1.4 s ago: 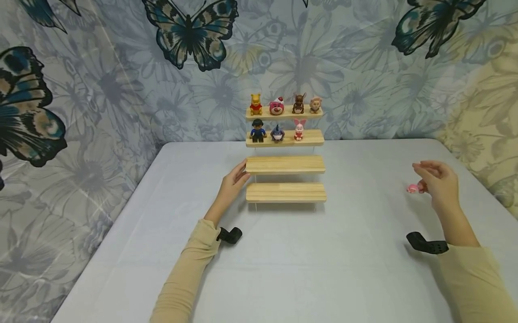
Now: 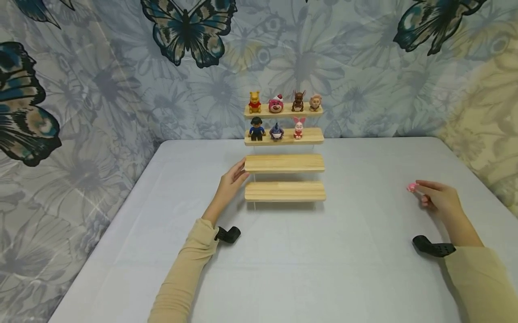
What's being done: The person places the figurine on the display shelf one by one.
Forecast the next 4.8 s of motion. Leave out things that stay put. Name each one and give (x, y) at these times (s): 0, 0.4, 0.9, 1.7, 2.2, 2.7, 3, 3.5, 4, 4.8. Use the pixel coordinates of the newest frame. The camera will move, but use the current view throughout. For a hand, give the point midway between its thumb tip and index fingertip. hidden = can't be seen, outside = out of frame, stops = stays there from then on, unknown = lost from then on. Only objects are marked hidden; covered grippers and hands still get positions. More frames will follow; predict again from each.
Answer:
small pink figurine: (413, 187) (412, 187) (413, 186) (405, 177) (397, 170) (384, 160) (381, 154) (376, 150) (369, 147) (344, 139)
right hand: (423, 184) (422, 185) (423, 185) (416, 175) (407, 168) (394, 157) (390, 150) (385, 145) (378, 142) (354, 133)

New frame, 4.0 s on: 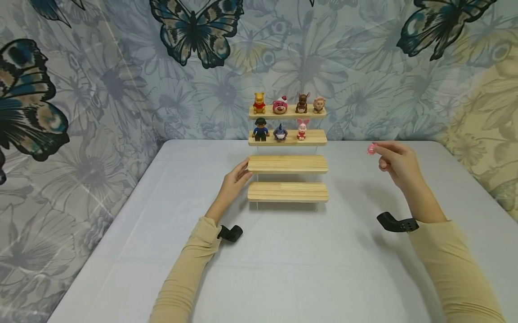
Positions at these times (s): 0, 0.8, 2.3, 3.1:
small pink figurine: (372, 149) (347, 141) (318, 134) (318, 134)
right hand: (381, 144) (357, 135) (327, 129) (329, 127)

